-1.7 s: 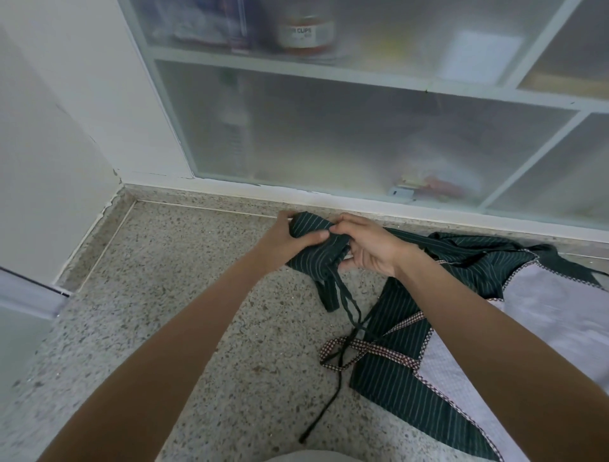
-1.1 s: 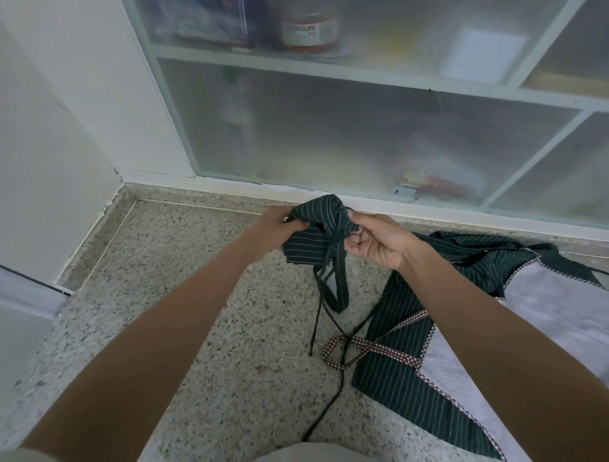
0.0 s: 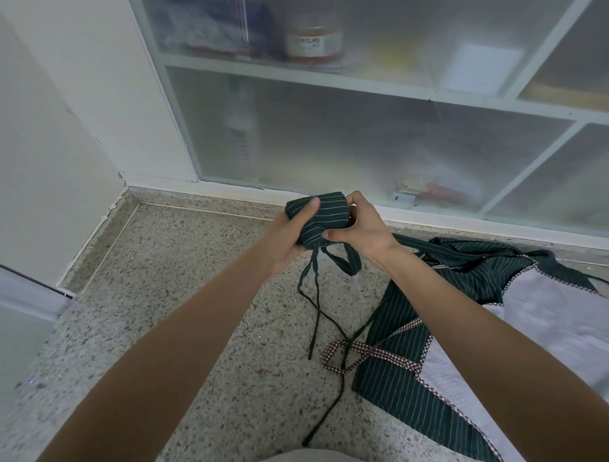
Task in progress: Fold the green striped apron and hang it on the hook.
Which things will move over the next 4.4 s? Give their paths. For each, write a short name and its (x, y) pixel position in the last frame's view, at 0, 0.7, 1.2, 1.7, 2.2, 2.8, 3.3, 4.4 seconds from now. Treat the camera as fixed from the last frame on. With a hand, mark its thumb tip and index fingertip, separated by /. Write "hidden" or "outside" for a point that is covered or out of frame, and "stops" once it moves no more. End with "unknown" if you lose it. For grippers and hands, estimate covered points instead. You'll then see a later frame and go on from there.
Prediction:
green striped apron: (320, 219) (329, 214) (352, 206) (360, 197) (344, 215) (372, 187) (367, 180) (358, 211)
left hand: (318, 202)/(325, 209) (335, 226)/(334, 209) (316, 228)/(312, 223) (328, 215)/(327, 216) (341, 174)/(343, 174) (332, 168)/(347, 197) (355, 202)/(361, 178) (349, 179)/(347, 176)
right hand: (322, 238)/(338, 211) (338, 217)/(332, 212) (348, 207)/(352, 208) (354, 199)/(361, 196) (355, 237)/(342, 213) (372, 191)/(378, 172) (370, 185)/(371, 170) (365, 213)/(354, 197)

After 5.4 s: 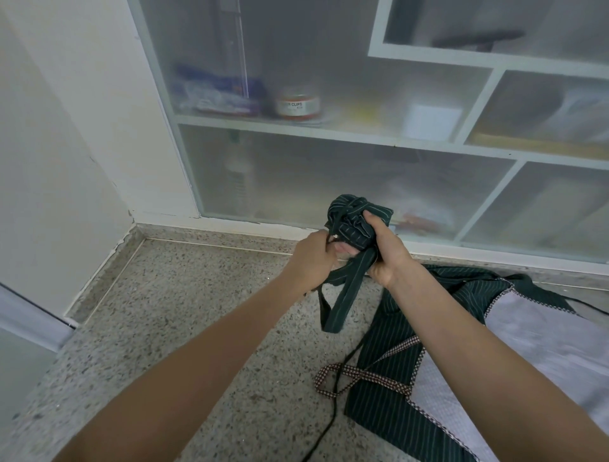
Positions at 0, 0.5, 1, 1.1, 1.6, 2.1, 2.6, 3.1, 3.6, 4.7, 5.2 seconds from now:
green striped apron: (356, 223) (349, 258) (319, 329) (317, 338) (312, 337) (316, 350) (312, 352) (302, 345) (319, 335) (320, 327) (315, 317)
left hand: (333, 241)/(335, 250) (343, 224)/(340, 236) (322, 296)/(323, 304) (318, 306)/(319, 312) (307, 311)/(299, 296) (316, 323)/(308, 312) (306, 309)/(306, 295) (313, 335)/(314, 322) (314, 311)/(329, 310) (297, 307)/(308, 303) (305, 297)/(306, 305)
right hand: (360, 213)/(348, 223) (354, 235)/(371, 224) (333, 303)/(328, 308) (331, 312)/(328, 321) (328, 319)/(325, 318) (321, 320)/(315, 319) (312, 326)/(311, 329) (320, 334)/(319, 330) (332, 323)/(331, 315) (338, 320)/(344, 327) (331, 326)/(335, 332)

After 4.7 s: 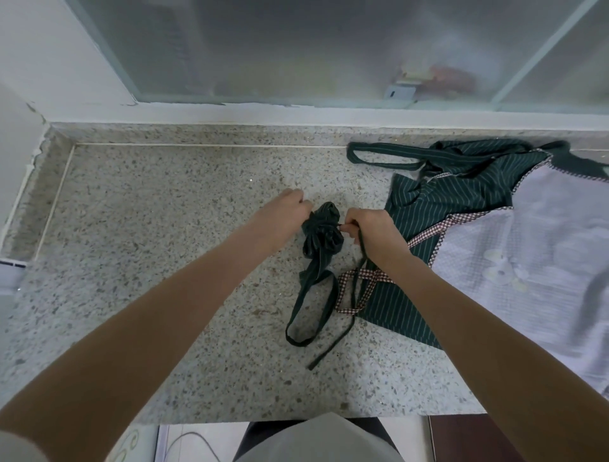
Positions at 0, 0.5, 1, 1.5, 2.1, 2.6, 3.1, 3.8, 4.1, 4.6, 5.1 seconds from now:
green striped apron: (323, 233) (317, 223) (327, 246) (325, 246) (329, 244) (323, 246) (317, 246) (312, 243) (310, 242) (308, 241) (312, 238)
left hand: (292, 213)/(306, 207) (302, 200)/(304, 210) (324, 223)/(322, 226) (306, 220)/(325, 215) (317, 218)/(320, 209) (313, 236)/(314, 234) (319, 228)/(322, 231) (318, 224)/(312, 220) (318, 222)/(308, 219) (314, 228)/(309, 220) (311, 223)/(313, 222)
right hand: (345, 222)/(352, 231) (337, 231)/(343, 238) (332, 205)/(333, 200) (317, 228)/(315, 211) (328, 215)/(330, 227) (337, 217)/(332, 229) (329, 219)/(329, 224) (329, 215)/(321, 217) (316, 231)/(322, 222) (320, 228)/(319, 225) (324, 218)/(325, 220)

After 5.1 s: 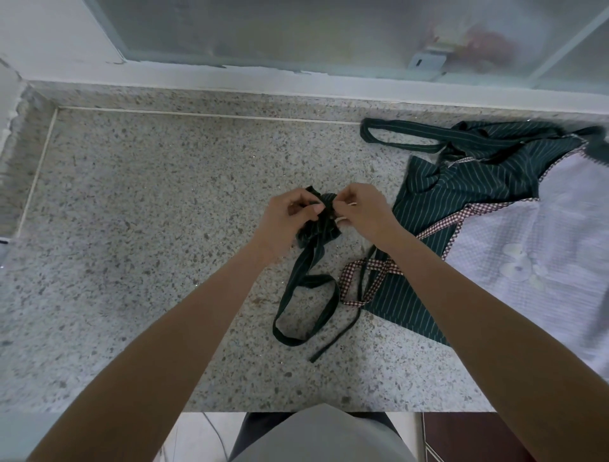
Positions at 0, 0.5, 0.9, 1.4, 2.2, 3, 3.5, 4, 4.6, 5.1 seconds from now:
green striped apron: (320, 225) (319, 224) (320, 222) (319, 219) (320, 198) (481, 258) outside outside outside outside
left hand: (320, 208)/(322, 208) (315, 210)/(317, 208) (313, 214)/(313, 214) (308, 213)/(307, 207) (323, 251)/(326, 255) outside unknown
right hand: (334, 204)/(334, 205) (332, 202)/(325, 199) (334, 196)/(327, 195) (337, 202)/(329, 200) (331, 224)/(344, 215) outside unknown

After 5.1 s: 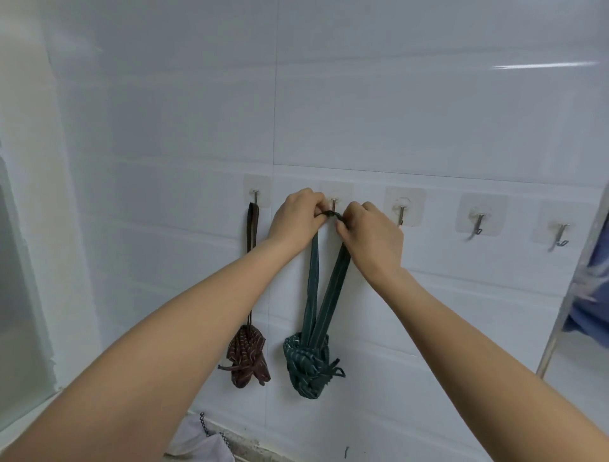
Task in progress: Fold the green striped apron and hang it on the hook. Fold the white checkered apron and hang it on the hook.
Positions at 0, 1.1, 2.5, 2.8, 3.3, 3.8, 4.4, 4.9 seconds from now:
green striped apron: (309, 364) (324, 373) (313, 371) stops
checkered apron with rabbit print and white lining: (198, 442) (198, 442) (198, 442) (198, 442) outside outside hidden hidden
left hand: (322, 214)/(326, 211) (327, 223)/(327, 220) (219, 310)/(230, 303) (63, 434)/(79, 425) outside outside outside outside
right hand: (343, 216)/(350, 221) (346, 219)/(346, 221) (254, 327)/(250, 319) (147, 432)/(143, 420) outside outside outside outside

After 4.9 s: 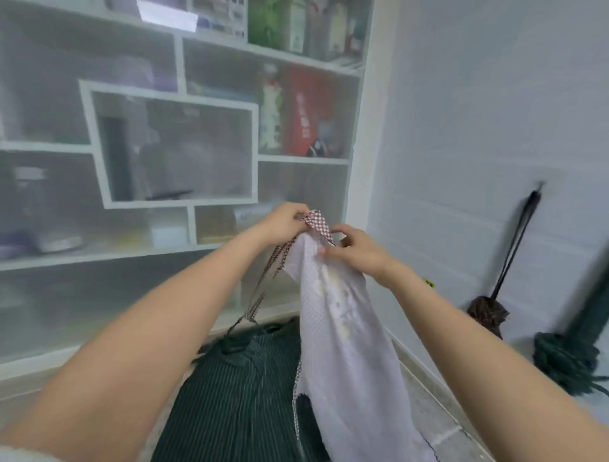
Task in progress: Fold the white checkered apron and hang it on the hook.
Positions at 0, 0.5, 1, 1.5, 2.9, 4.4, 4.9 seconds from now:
checkered apron with rabbit print and white lining: (350, 357) (247, 343) (13, 418) hidden hidden outside outside
left hand: (307, 224)/(309, 227) (231, 184)/(232, 188) (177, 170)/(136, 148) (196, 143)/(200, 159) outside outside outside
right hand: (319, 249)/(320, 238) (345, 176)/(335, 186) (285, 176)/(275, 182) (212, 190)/(182, 163) outside/(8, 221) (64, 396)/(73, 371) outside/(14, 429)

